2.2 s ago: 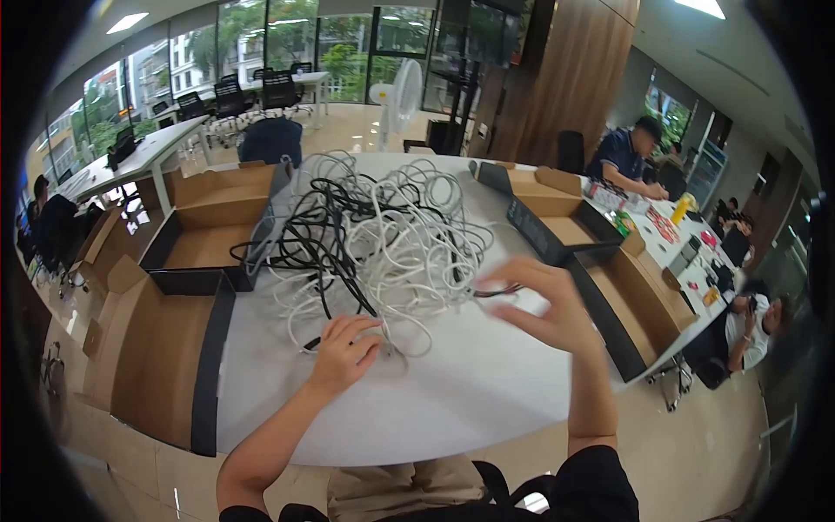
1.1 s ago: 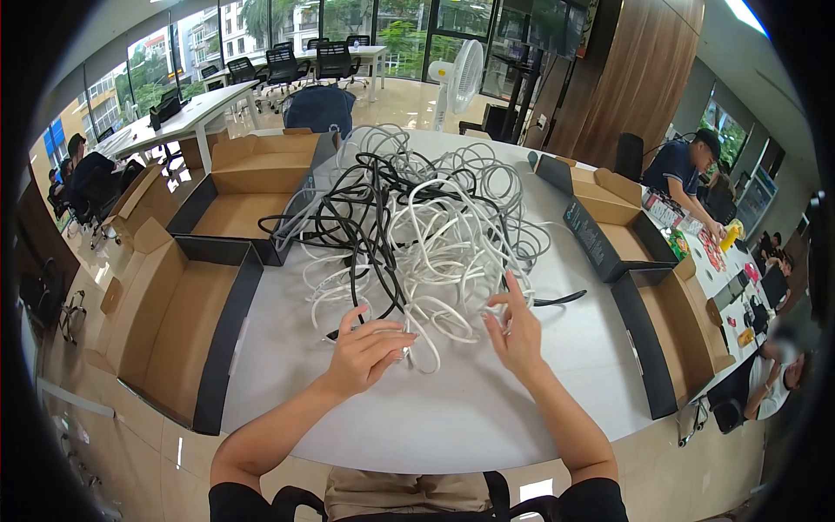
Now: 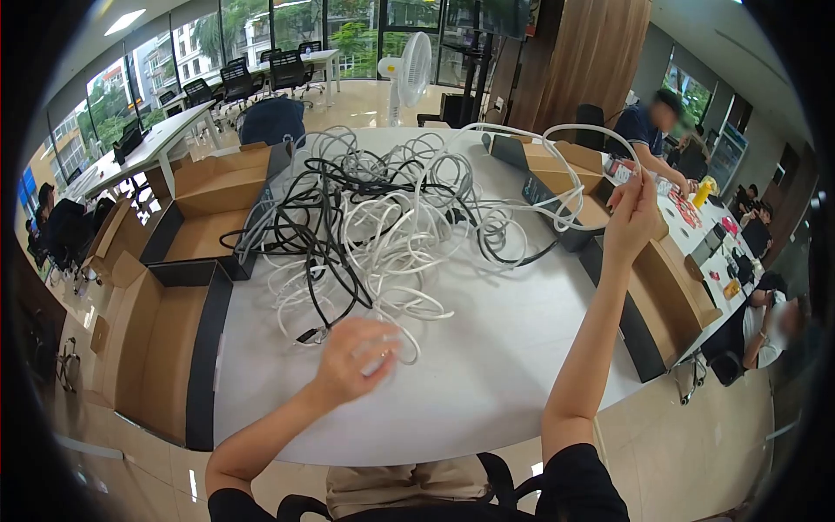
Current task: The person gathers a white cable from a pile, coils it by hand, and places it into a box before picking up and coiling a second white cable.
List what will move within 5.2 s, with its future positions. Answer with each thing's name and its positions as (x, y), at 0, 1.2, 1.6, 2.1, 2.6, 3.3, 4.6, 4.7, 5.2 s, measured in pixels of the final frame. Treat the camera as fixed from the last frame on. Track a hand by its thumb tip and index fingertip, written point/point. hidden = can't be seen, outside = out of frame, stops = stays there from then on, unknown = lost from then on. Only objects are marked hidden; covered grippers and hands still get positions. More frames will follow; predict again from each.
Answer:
white cable: (555, 196) (606, 232) (624, 239) (637, 241) (627, 246) (547, 232) (411, 222) (389, 211) (443, 258)
left hand: (389, 358)/(399, 346) (504, 300)/(514, 265) (515, 315)/(522, 309) (480, 296)/(490, 269) (495, 238)/(497, 233) (511, 196)/(506, 198) (279, 179)/(300, 166) (194, 183)/(194, 176) (95, 253)/(100, 255)
right hand: (634, 175)/(626, 166) (686, 198)/(671, 187) (731, 232)/(719, 224) (749, 256)/(741, 244) (732, 233)/(722, 222) (650, 201)/(638, 199) (471, 223)/(460, 210) (531, 195)/(522, 180) (646, 199)/(636, 200)

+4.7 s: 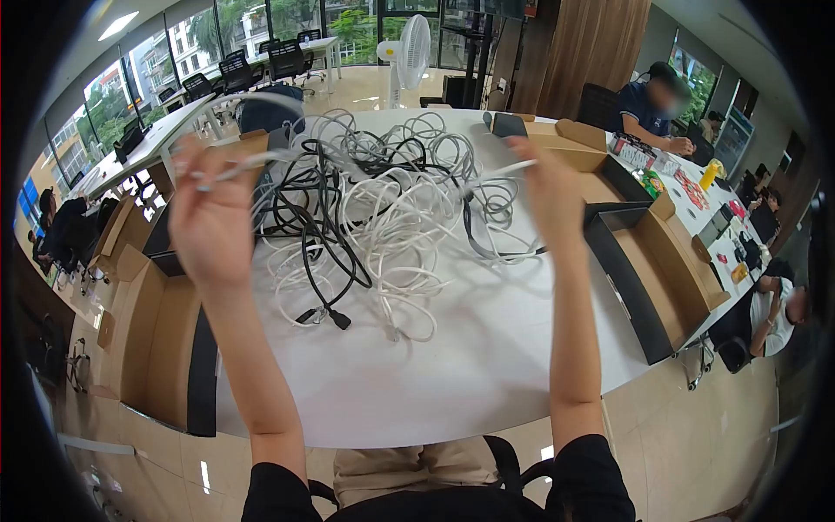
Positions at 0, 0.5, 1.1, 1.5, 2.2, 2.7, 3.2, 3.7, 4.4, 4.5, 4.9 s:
white cable: (378, 183) (435, 230) (330, 240) (287, 285) (421, 244) (468, 219) (329, 168) (278, 235) (348, 212) (294, 214) (288, 185)
left hand: (182, 163)/(182, 156) (96, 244)/(101, 245) (207, 147)/(227, 129) (181, 165)/(217, 122) (347, 181)/(385, 150) (421, 241)/(457, 314) (171, 194)/(251, 114) (282, 159)/(294, 134) (196, 235)/(223, 259) (145, 201)/(160, 200) (333, 181)/(337, 182)
right hand: (527, 165)/(516, 150) (649, 173)/(640, 175) (593, 174)/(589, 151) (308, 306)/(301, 285) (500, 219)/(476, 212) (569, 137)/(548, 133) (417, 214)/(419, 204) (413, 282)/(404, 268) (446, 191)/(443, 185) (397, 237)/(383, 227) (372, 289)/(356, 268)

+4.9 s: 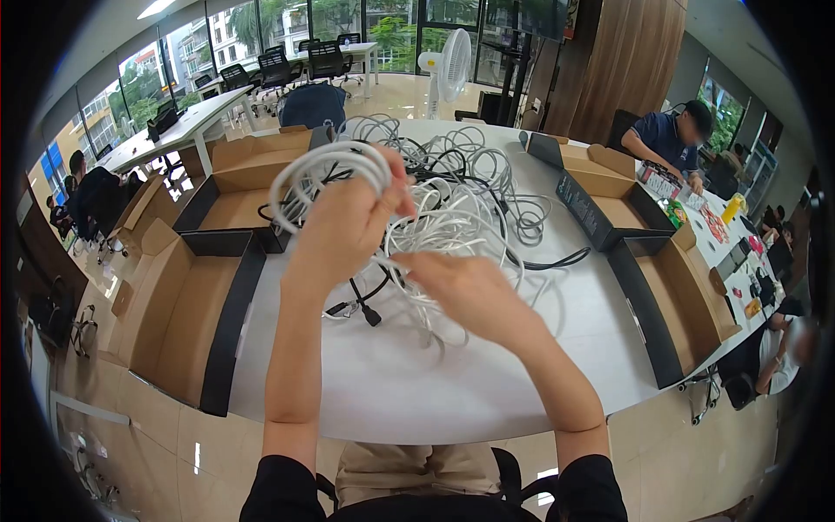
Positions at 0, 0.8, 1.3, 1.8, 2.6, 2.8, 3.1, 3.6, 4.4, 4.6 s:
white cable: (352, 176) (370, 200) (241, 186) (288, 195) (426, 226) (407, 295) (490, 351) (587, 383) (530, 405) (566, 235)
left hand: (400, 178)/(400, 180) (256, 146)/(265, 172) (130, 177)/(135, 193) (170, 154)/(182, 171) (329, 226)/(365, 295) (239, 327)/(311, 413) (472, 399)/(449, 417) (580, 451)/(562, 470) (593, 456)/(572, 473) (443, 294)/(512, 370)
right hand: (419, 284)/(406, 262) (467, 217)/(456, 201) (624, 177)/(605, 161) (613, 164)/(587, 165) (503, 188)/(496, 263) (521, 183)/(500, 248) (552, 169)/(529, 224) (619, 168)/(602, 208) (614, 211)/(620, 216) (624, 191)/(633, 178)

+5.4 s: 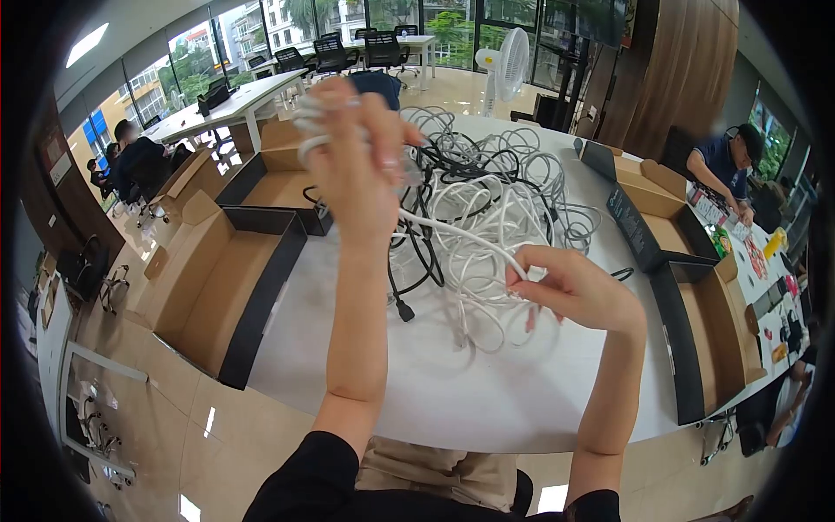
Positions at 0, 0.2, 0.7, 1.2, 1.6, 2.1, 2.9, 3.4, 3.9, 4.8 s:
white cable: (333, 137) (455, 136) (593, 258) (563, 224) (375, 161) (567, 227) (561, 294) (698, 332) (406, 191) (660, 278)
left hand: (322, 98)/(372, 98) (528, 149)/(515, 152) (604, 316)/(593, 301) (512, 304)/(528, 327) (399, 124)/(438, 131) (614, 243)/(612, 264) (498, 146)/(565, 175) (678, 352)/(651, 412) (291, 178)/(265, 167) (646, 241)/(629, 274)
right hand: (521, 294)/(518, 290) (561, 290)/(561, 288) (701, 248)/(700, 200) (598, 191)/(590, 181) (459, 266)/(461, 250) (717, 227)/(714, 219) (579, 324)/(571, 316) (713, 302)/(715, 292) (479, 317)/(479, 304) (744, 245)/(736, 241)

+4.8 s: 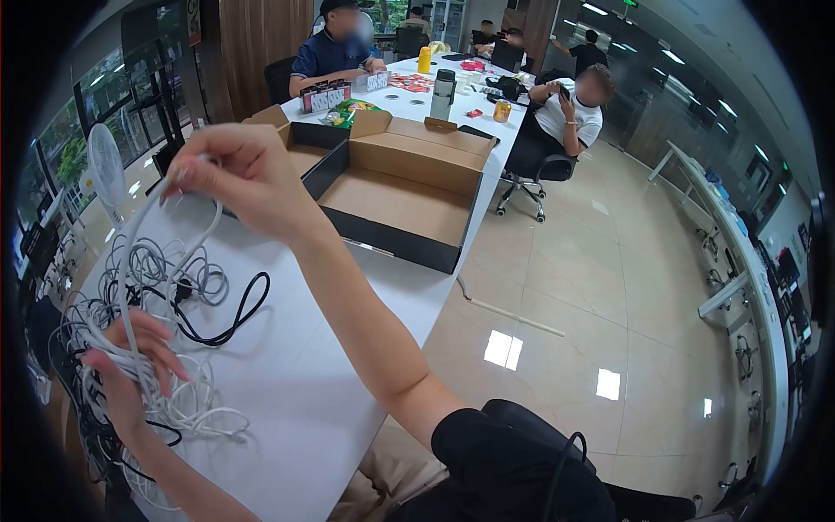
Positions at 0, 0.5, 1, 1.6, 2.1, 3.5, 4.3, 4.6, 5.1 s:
white cable: (137, 352) (126, 394) (67, 382) (91, 322) hidden (107, 442) (113, 346) (98, 346) (77, 321)
left hand: (111, 336)/(159, 343) (120, 490)/(154, 512) unknown
right hand: (177, 178)/(174, 186) (115, 279)/(116, 292) (79, 322)/(78, 338) (98, 283)/(92, 261) (152, 438)/(150, 436) (90, 432)/(47, 354) (128, 353)/(107, 306) (115, 366)/(107, 333) (107, 322)/(103, 276)

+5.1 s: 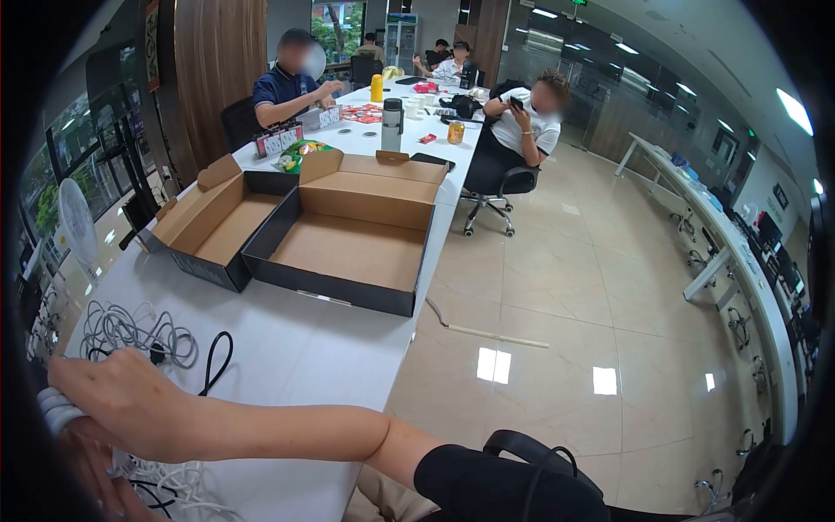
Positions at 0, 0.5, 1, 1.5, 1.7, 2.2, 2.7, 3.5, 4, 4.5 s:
white cable: (63, 415) (95, 425) (98, 438) (64, 402) (73, 403) (80, 449) (66, 411) (66, 408) (77, 438) (91, 468)
right hand: (85, 416)/(73, 379) (151, 484)/(147, 479) (114, 448)/(111, 429) (72, 343)/(76, 332) (73, 323)/(74, 314) (66, 360)/(70, 373) unknown

